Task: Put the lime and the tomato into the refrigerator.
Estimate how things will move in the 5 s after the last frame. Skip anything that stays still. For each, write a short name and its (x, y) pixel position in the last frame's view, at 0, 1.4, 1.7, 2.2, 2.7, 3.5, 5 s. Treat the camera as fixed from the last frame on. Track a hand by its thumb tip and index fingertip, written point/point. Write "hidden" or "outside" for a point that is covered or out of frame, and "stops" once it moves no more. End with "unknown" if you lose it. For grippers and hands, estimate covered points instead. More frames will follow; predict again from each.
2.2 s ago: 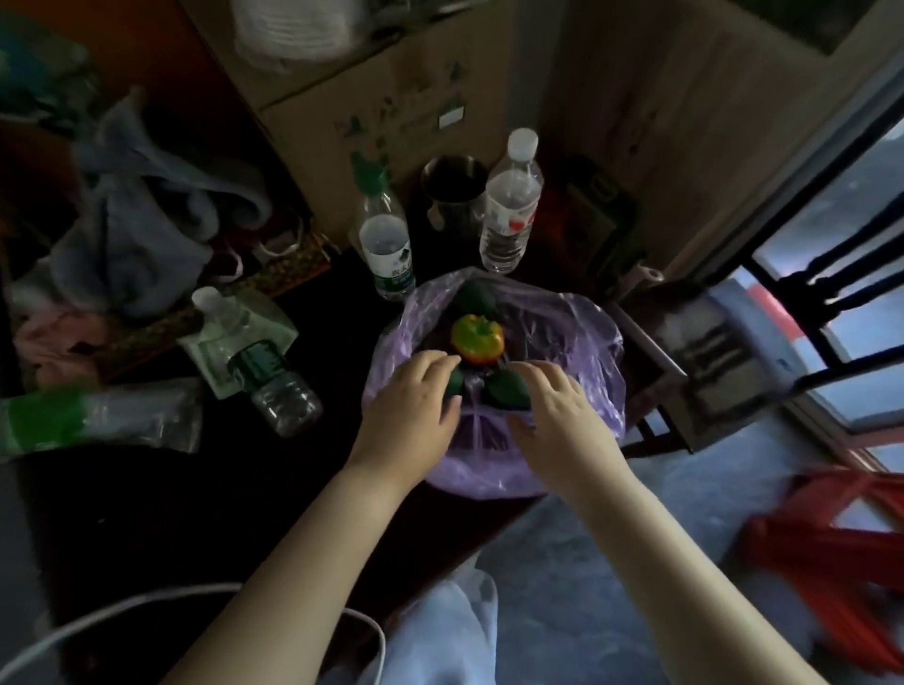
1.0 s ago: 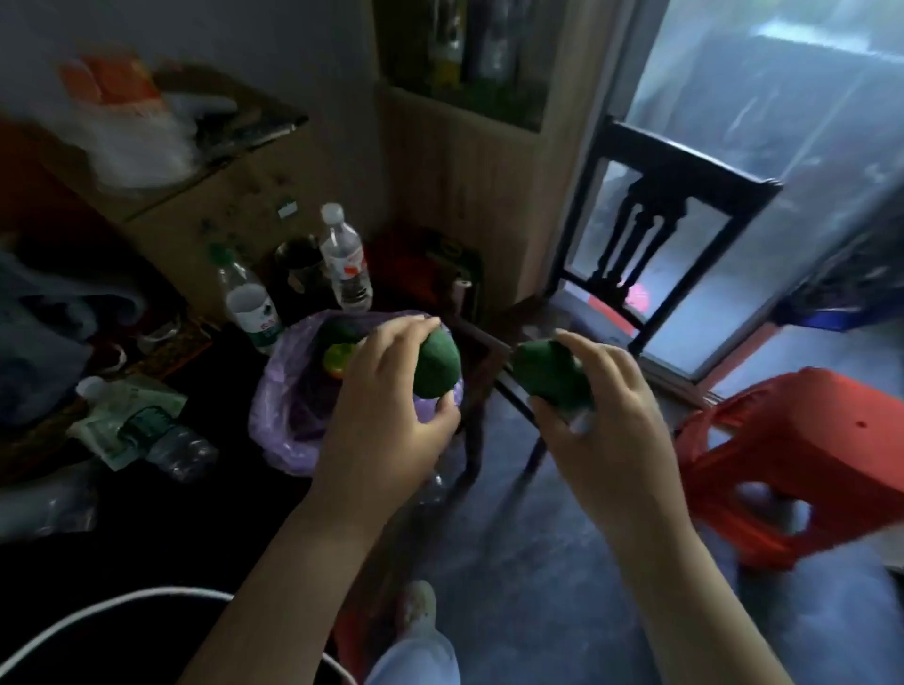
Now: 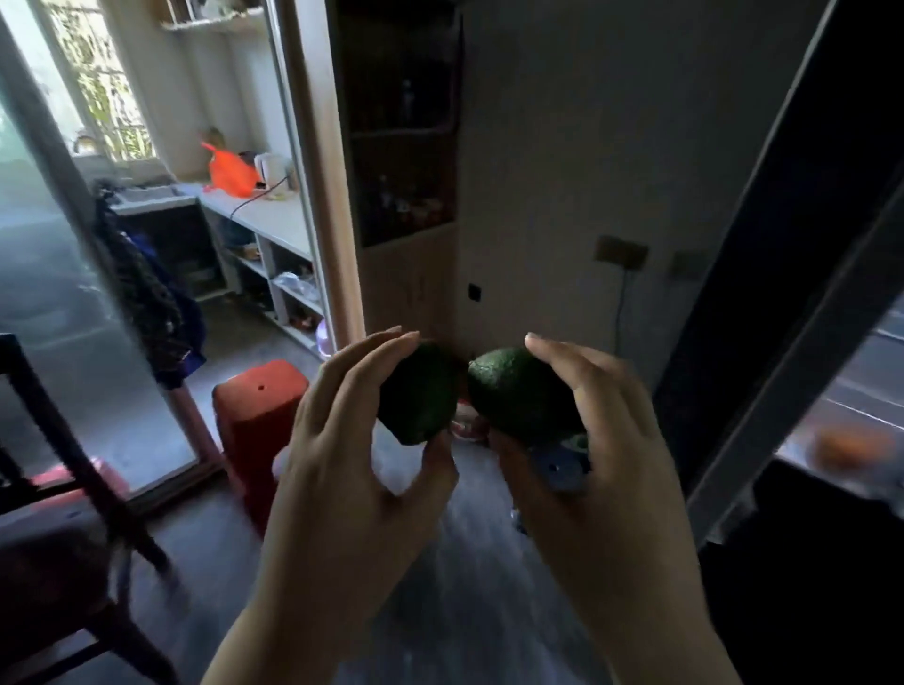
green lime: (417, 393) outside outside outside outside outside outside
green lime: (521, 394) outside outside outside outside outside hidden
left hand: (431, 435)/(408, 333) outside outside outside outside outside outside
right hand: (497, 432)/(525, 345) outside outside outside outside outside outside

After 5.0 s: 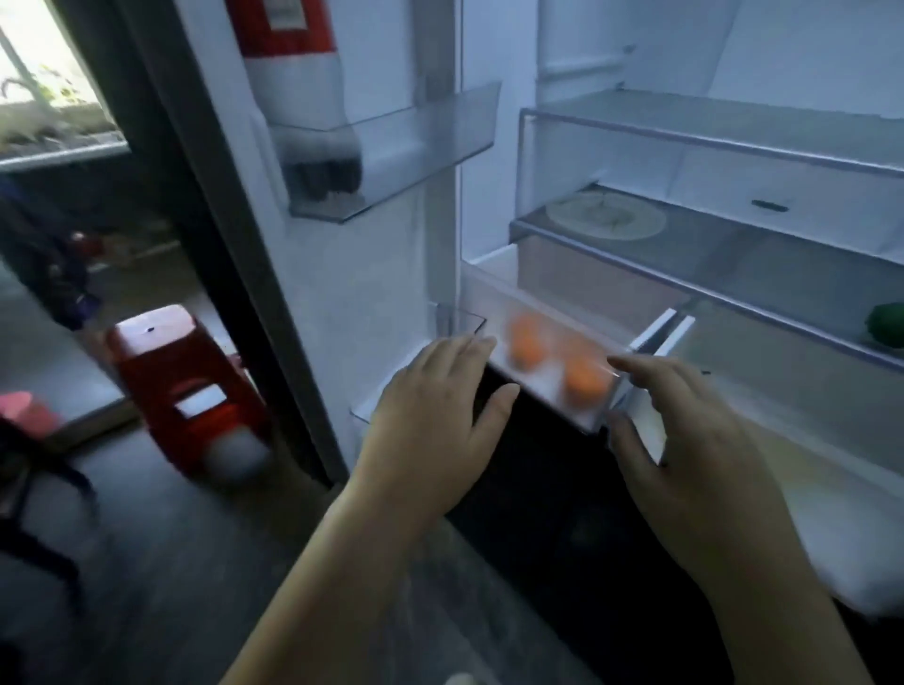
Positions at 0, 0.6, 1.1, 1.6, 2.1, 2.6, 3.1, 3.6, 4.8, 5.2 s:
left hand: (510, 383)/(490, 340) outside outside outside outside outside outside outside outside outside
right hand: (610, 417)/(601, 367) outside outside outside outside outside outside outside outside outside

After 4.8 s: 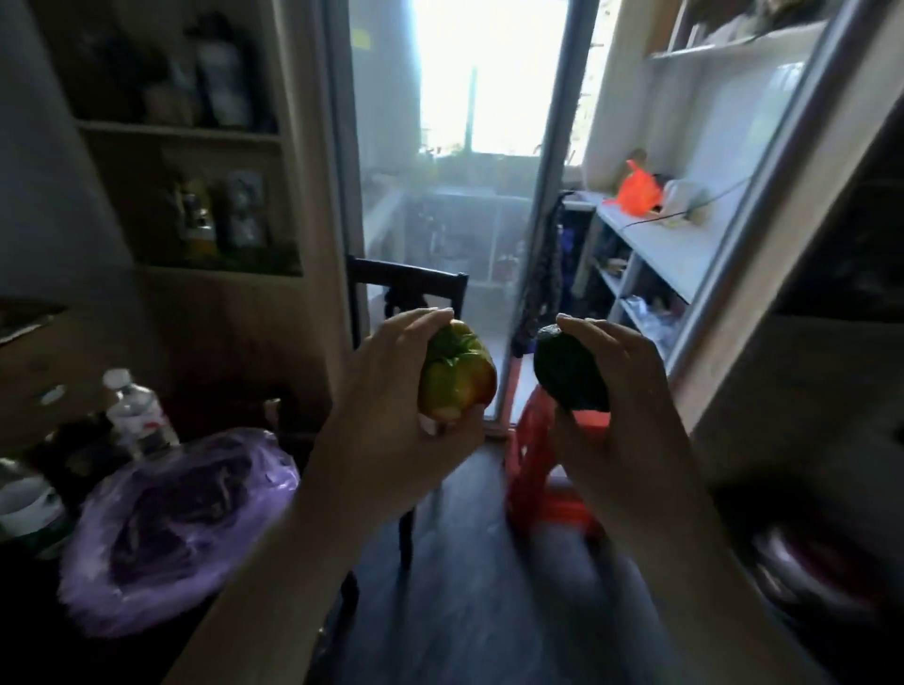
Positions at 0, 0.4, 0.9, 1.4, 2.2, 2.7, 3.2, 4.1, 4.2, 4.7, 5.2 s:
green lime: (571, 369) outside hidden hidden hidden hidden hidden hidden hidden hidden hidden
red-green tomato: (455, 373) outside hidden hidden hidden hidden hidden hidden hidden hidden hidden
left hand: (480, 406)/(452, 316) outside unknown
right hand: (567, 414)/(563, 321) outside unknown

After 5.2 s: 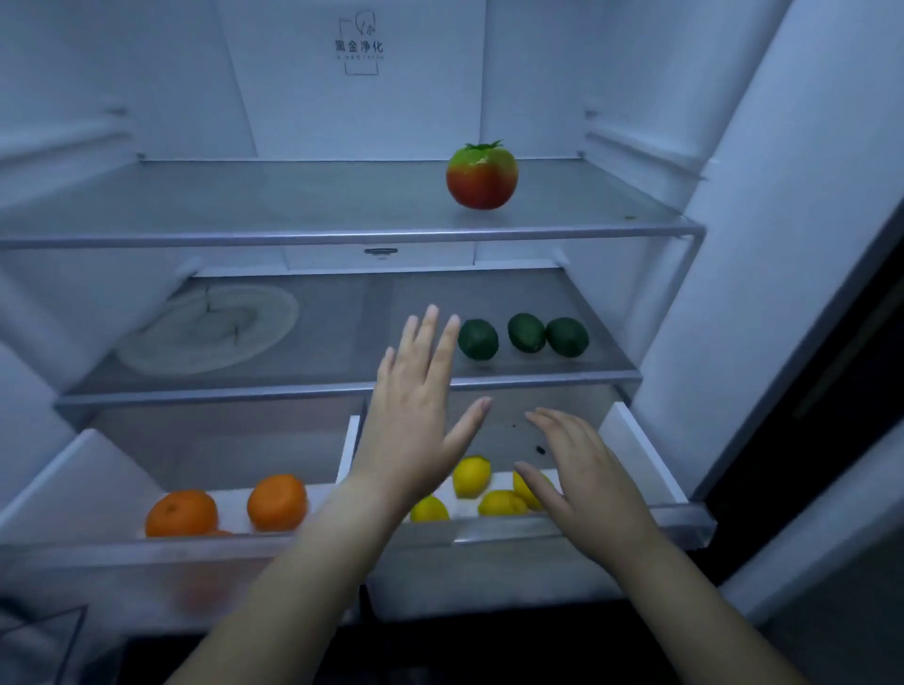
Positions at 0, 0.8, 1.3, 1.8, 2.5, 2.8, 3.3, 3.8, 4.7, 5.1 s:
clear fridge drawer with lemons: (523, 540) (523, 540) (519, 532) (516, 502) (500, 447) (493, 436) (506, 435) stops
clear fridge drawer with oranges: (184, 554) (184, 554) (184, 554) (184, 554) (184, 554) (184, 554) (184, 554) (211, 565) (214, 541) (222, 502)
left hand: (488, 393)/(455, 316) (483, 602)/(456, 516) (496, 586)/(451, 508) (490, 550)/(449, 473) (477, 466)/(443, 401) (464, 476)/(436, 417) (443, 487)/(444, 445) (223, 596)/(193, 564) (266, 556)/(211, 503) (279, 504)/(234, 451)
right hand: (517, 459)/(525, 413) (563, 596)/(578, 511) (549, 589)/(581, 502) (539, 551)/(569, 470) (519, 471)/(548, 397) (522, 474)/(546, 405) (477, 480)/(479, 414) (317, 634)/(287, 562) (355, 600)/(315, 524) (364, 536)/(325, 470)

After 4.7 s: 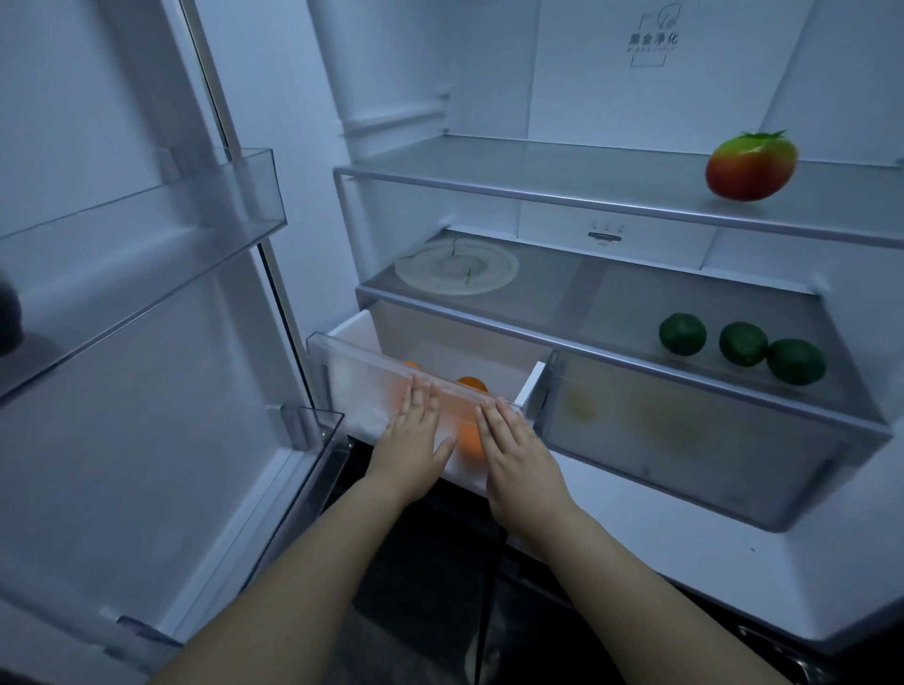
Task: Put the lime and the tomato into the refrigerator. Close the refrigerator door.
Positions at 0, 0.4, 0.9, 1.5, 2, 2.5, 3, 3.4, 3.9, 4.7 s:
clear fridge drawer with oranges: (421, 407) (432, 384) (457, 357) (457, 376) (457, 376) (457, 376) (457, 376) (457, 376) hidden hidden
black fridge door, plain front: (134, 339) (134, 339) (134, 339) (134, 339) (134, 339) (157, 317) (248, 331) (261, 326) (234, 260) (323, 138)
left hand: (452, 429)/(430, 377) (469, 401)/(451, 351) (494, 381)/(473, 340) (466, 409)/(448, 362) (362, 597)/(319, 522) outside/(320, 599) outside (121, 663)/(19, 586) (209, 582)/(193, 482) (445, 404)/(437, 302)
right hand: (502, 492)/(490, 424) (521, 454)/(507, 391) (526, 404)/(525, 354) (519, 442)/(513, 383) (377, 555)/(340, 503) (331, 604)/(311, 553) (294, 661)/(316, 591) outside/(213, 615) (284, 630)/(290, 545) (497, 442)/(486, 373)

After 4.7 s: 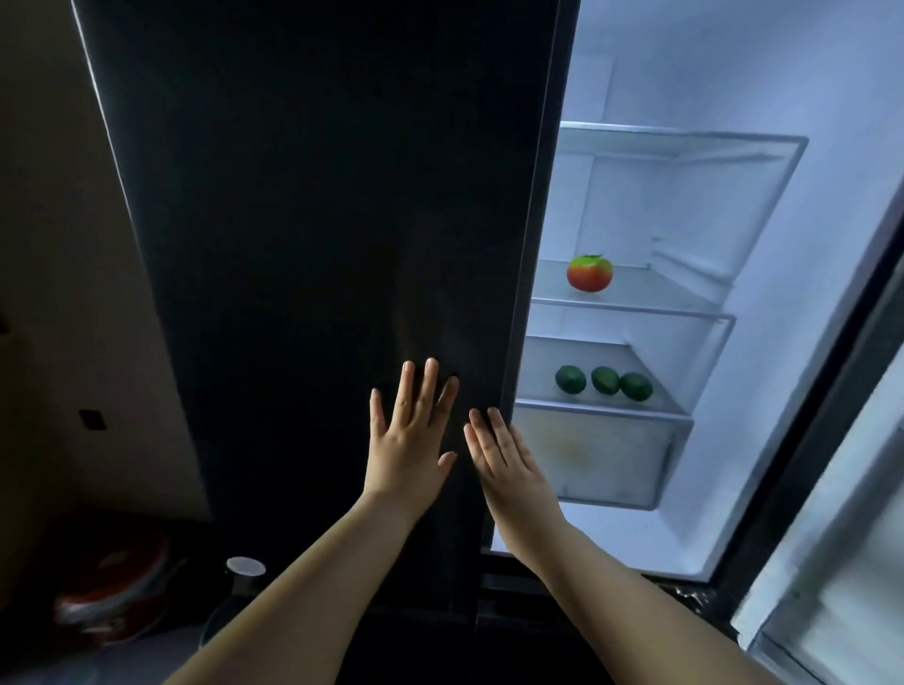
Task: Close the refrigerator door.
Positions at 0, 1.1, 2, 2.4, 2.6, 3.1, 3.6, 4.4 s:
black fridge door, plain front: (332, 261) (377, 210) stops
black fridge door with display panel: (845, 544) (845, 544) outside outside outside (774, 278) (703, 245) (696, 255)
left hand: (451, 455)/(442, 376) outside outside outside outside outside (667, 367)/(683, 264) (608, 331)/(597, 252)
right hand: (493, 477)/(476, 425) outside outside unknown

